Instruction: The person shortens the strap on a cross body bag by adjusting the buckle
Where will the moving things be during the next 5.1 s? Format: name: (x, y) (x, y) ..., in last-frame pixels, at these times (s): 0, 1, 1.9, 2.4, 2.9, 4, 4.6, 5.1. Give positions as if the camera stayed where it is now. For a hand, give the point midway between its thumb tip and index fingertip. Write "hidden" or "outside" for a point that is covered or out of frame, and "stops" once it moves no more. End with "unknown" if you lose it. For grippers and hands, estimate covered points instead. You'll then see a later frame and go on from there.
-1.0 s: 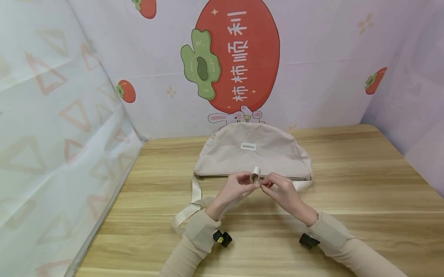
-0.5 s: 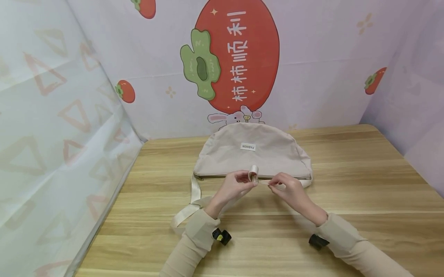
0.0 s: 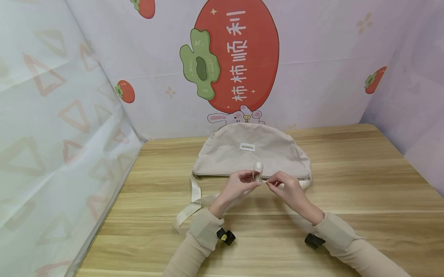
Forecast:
left hand: (260, 180) (264, 178) (268, 176) (271, 177) (270, 175) (274, 180) (271, 186) (257, 191)
right hand: (270, 185) (276, 185) (280, 186) (278, 183) (283, 186) (278, 183) (280, 183) (282, 182)

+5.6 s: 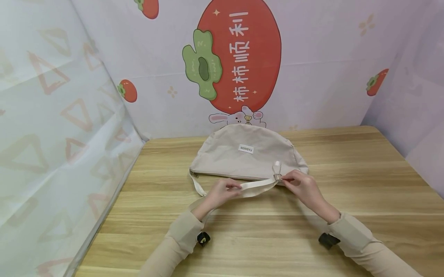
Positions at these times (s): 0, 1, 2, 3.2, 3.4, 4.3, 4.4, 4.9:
left hand: (242, 192) (223, 192) (228, 184) (280, 173) (282, 173) stops
right hand: (285, 182) (286, 180) (286, 177) (287, 178) (287, 178) (294, 183) stops

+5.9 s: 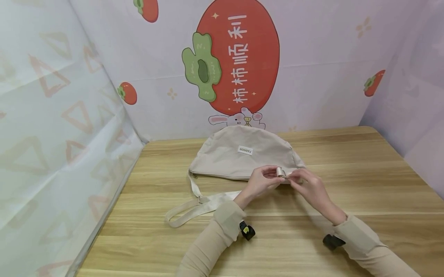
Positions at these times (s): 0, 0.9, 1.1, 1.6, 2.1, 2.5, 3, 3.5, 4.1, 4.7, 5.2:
left hand: (283, 174) (283, 173) (284, 174) (283, 173) (283, 174) (285, 174) (285, 176) (281, 181) (279, 186) (267, 189) (256, 192)

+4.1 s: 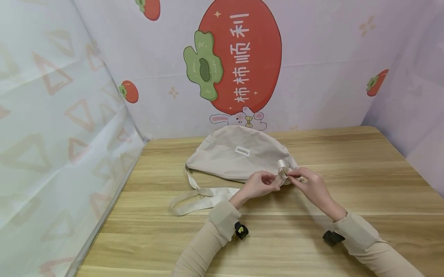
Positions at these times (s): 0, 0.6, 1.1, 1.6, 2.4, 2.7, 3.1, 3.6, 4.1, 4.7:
beige crossbody bag with strap: (243, 157) (244, 157) (244, 157) (244, 157) (246, 160) (246, 161) (246, 161) (249, 160) (258, 158) (263, 158)
left hand: (280, 186) (268, 188) (257, 192) (252, 194) (244, 200) (229, 198) (211, 202) (202, 208) (197, 207) (193, 201)
right hand: (291, 177) (292, 178) (294, 176) (293, 177) (287, 201) (281, 204) (276, 204) (289, 202) (308, 192) (317, 184)

